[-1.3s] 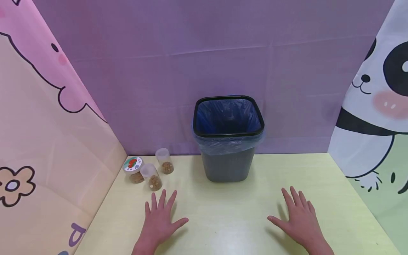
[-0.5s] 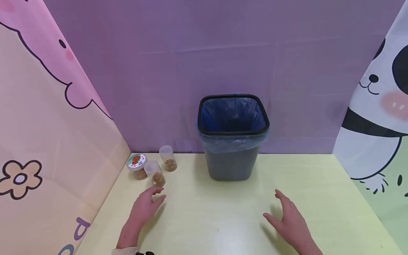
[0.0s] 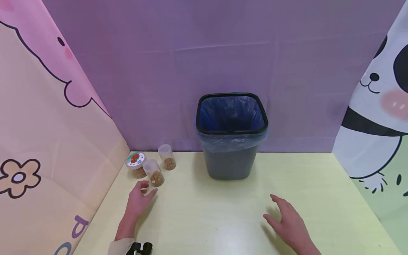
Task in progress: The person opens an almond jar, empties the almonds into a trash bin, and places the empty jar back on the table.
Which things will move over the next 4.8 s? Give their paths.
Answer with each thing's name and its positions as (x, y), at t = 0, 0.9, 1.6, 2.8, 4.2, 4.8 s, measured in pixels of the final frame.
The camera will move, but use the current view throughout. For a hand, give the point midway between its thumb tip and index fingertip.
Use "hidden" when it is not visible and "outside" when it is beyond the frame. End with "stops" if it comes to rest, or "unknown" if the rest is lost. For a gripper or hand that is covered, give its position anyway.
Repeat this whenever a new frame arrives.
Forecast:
tall clear almond jar: (154, 174) (154, 173) (156, 174) (189, 177) (220, 193) (226, 199)
translucent plastic jar lid: (150, 166) (151, 165) (155, 166) (195, 169) (236, 190) (243, 196)
left hand: (148, 184) (154, 177) (156, 181) (183, 180) (207, 194) (213, 199)
right hand: (260, 203) (246, 211) (250, 210) (261, 195) (256, 187) (251, 192)

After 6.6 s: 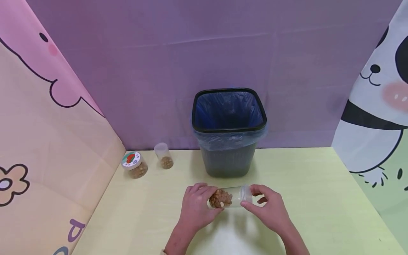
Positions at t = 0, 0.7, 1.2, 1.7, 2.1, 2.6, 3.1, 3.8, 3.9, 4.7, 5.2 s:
translucent plastic jar lid: (247, 196) (245, 204) (244, 204) (244, 204) (246, 203) (246, 203) (244, 204) (248, 201) stops
right hand: (238, 194) (239, 201) (245, 200) (240, 203) (238, 201) (239, 200) (241, 201) (241, 199) (241, 198) (240, 192) (238, 199)

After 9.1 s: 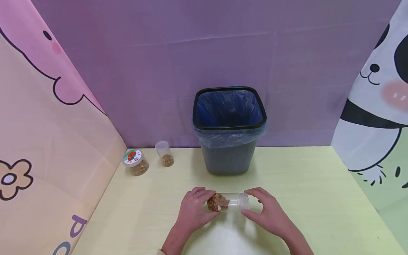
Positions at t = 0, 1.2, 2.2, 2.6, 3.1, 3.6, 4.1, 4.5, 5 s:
translucent plastic jar lid: (244, 202) (257, 197) (268, 187) (278, 179) (285, 174) (289, 170) (297, 171) (301, 171) (303, 174)
right hand: (236, 200) (251, 194) (261, 186) (269, 179) (277, 174) (280, 169) (290, 171) (294, 171) (296, 174)

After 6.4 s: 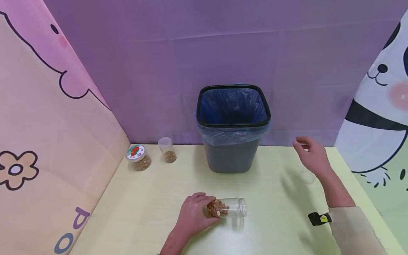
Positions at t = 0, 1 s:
right hand: (287, 140) (260, 106)

